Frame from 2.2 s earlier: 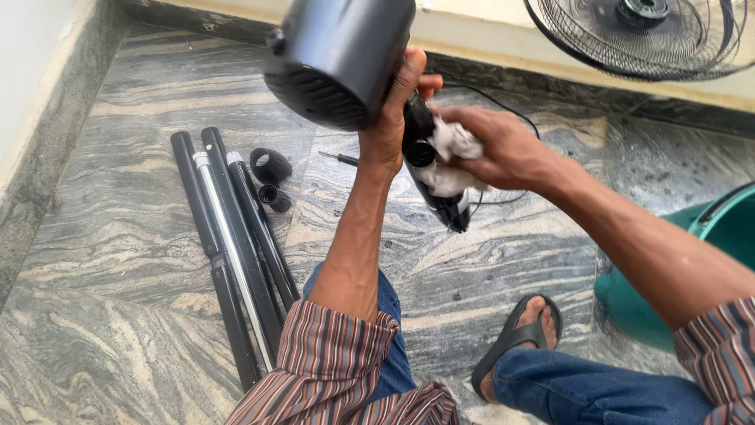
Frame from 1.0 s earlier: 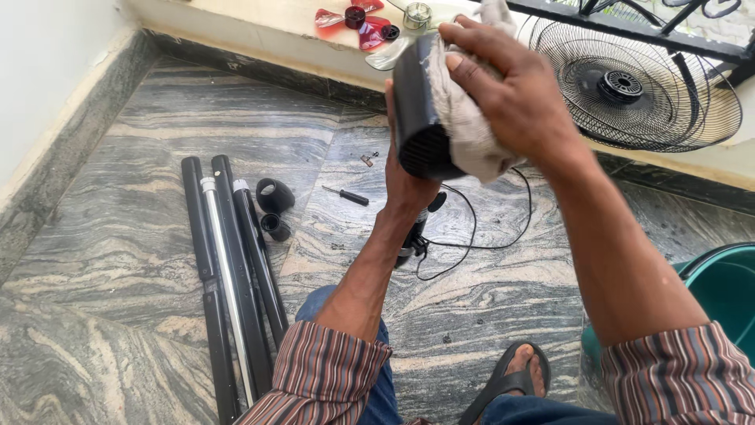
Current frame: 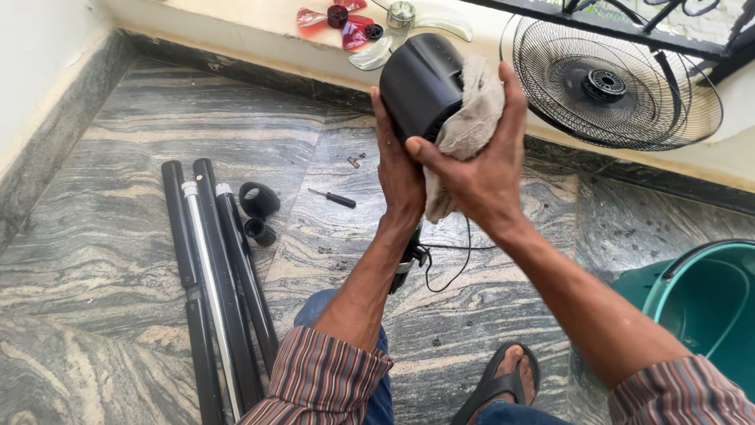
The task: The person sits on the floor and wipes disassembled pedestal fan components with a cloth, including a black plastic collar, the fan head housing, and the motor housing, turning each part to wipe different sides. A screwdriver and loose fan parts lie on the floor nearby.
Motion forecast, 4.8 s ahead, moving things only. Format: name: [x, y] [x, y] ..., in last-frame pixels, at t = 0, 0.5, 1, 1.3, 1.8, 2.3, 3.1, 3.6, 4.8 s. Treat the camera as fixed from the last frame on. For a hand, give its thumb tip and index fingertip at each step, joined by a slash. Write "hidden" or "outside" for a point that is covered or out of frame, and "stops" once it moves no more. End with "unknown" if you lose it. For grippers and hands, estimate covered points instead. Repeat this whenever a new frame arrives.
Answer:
black fan motor housing with neck: [422, 106] [457, 125] [437, 116] [445, 191] [430, 160] [430, 135] [476, 193] [462, 149] [451, 199]
beige cleaning cloth: [470, 124] [537, 89] [488, 99] [439, 103] [441, 97] [455, 87] [489, 92] [559, 147] [477, 125]
left hand: [425, 126]/[372, 91] [438, 134]/[437, 93] [434, 135]/[408, 104] [459, 156]/[416, 109] [432, 138]/[395, 103] [457, 151]/[405, 98] [438, 123]/[464, 104] [421, 118]/[476, 112] [424, 154]/[406, 124]
right hand: [409, 150]/[499, 63] [513, 97]/[508, 58] [493, 59]/[503, 29] [450, 38]/[456, 4] [461, 111]/[453, 74] [465, 79]/[472, 57] [462, 123]/[496, 65] [597, 140]/[627, 97] [442, 162]/[534, 104]

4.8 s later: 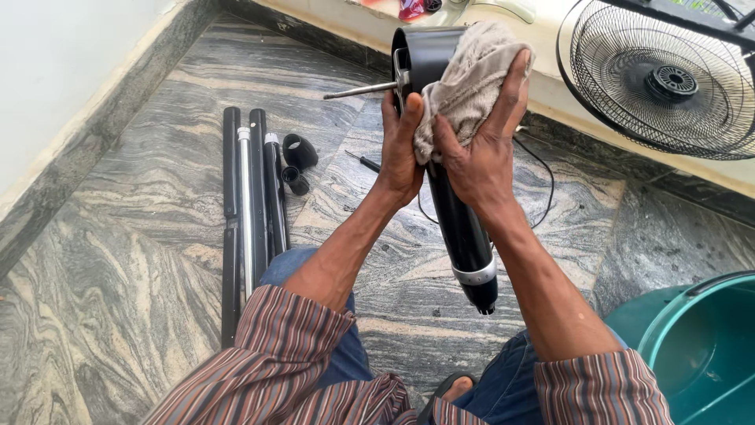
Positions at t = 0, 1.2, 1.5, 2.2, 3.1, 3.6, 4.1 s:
black fan motor housing with neck: [439, 159] [455, 112] [458, 164] [446, 167] [452, 109] [460, 133] [463, 132]
beige cleaning cloth: [470, 85] [534, 102] [490, 107] [504, 96] [508, 113] [499, 103] [497, 101]
left hand: [409, 106]/[412, 81] [429, 92]/[431, 79] [443, 99]/[446, 79] [439, 106]/[444, 87] [406, 81]/[455, 78] [452, 96]/[430, 90] [454, 99]/[427, 94]
right hand: [433, 120]/[528, 68] [529, 103]/[558, 71] [470, 134]/[474, 99] [459, 137]/[454, 111] [490, 134]/[487, 119] [476, 133]/[471, 121] [471, 133]/[475, 112]

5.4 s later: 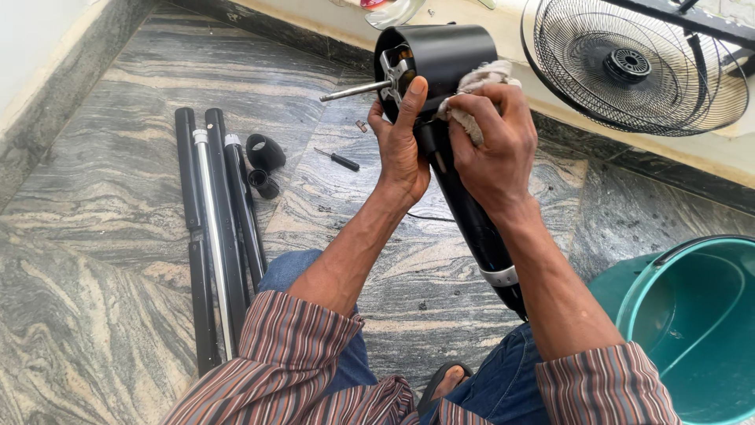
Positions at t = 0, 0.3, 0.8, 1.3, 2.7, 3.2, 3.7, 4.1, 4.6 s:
black fan motor housing with neck: [434, 118] [431, 118] [436, 80] [445, 97] [428, 121] [423, 129] [413, 122] [421, 125] [415, 124]
beige cleaning cloth: [478, 92] [472, 88] [464, 99] [486, 91] [489, 140] [475, 142] [458, 130] [465, 115] [459, 140]
left hand: [420, 94]/[392, 90] [418, 94]/[385, 91] [431, 102]/[385, 91] [427, 104]/[388, 91] [351, 92]/[426, 81] [363, 89]/[431, 95] [370, 105]/[430, 101] [378, 100]/[437, 96] [368, 96]/[421, 100]
right hand: [455, 122]/[459, 106] [444, 133]/[441, 120] [442, 130]/[451, 127] [464, 103]/[475, 98] [486, 110]/[501, 94] [463, 126]/[476, 108] [457, 117]/[465, 104] [450, 111]/[463, 107] [445, 134]/[452, 121]

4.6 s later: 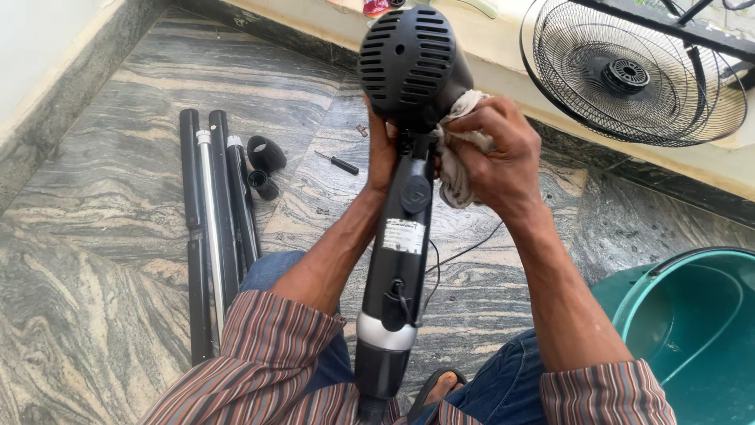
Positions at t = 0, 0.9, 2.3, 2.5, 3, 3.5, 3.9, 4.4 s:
black fan motor housing with neck: [416, 128] [408, 133] [402, 121] [407, 128] [401, 122] [403, 126] [405, 125] [398, 122]
beige cleaning cloth: [460, 144] [455, 155] [436, 143] [446, 155] [445, 138] [442, 154] [443, 160] [437, 136]
left hand: [371, 99]/[424, 104] [372, 107]/[422, 107] [373, 111]/[394, 91] [360, 104]/[414, 102] [356, 102]/[404, 109] [365, 97]/[386, 119] [368, 103]/[398, 99] [353, 103]/[402, 103]
right hand: [446, 138]/[454, 125] [443, 146]/[455, 124] [424, 158]/[430, 132] [429, 142]/[442, 131] [421, 152]/[428, 147] [428, 146]/[433, 144] [431, 141]/[440, 126] [417, 152]/[423, 143]

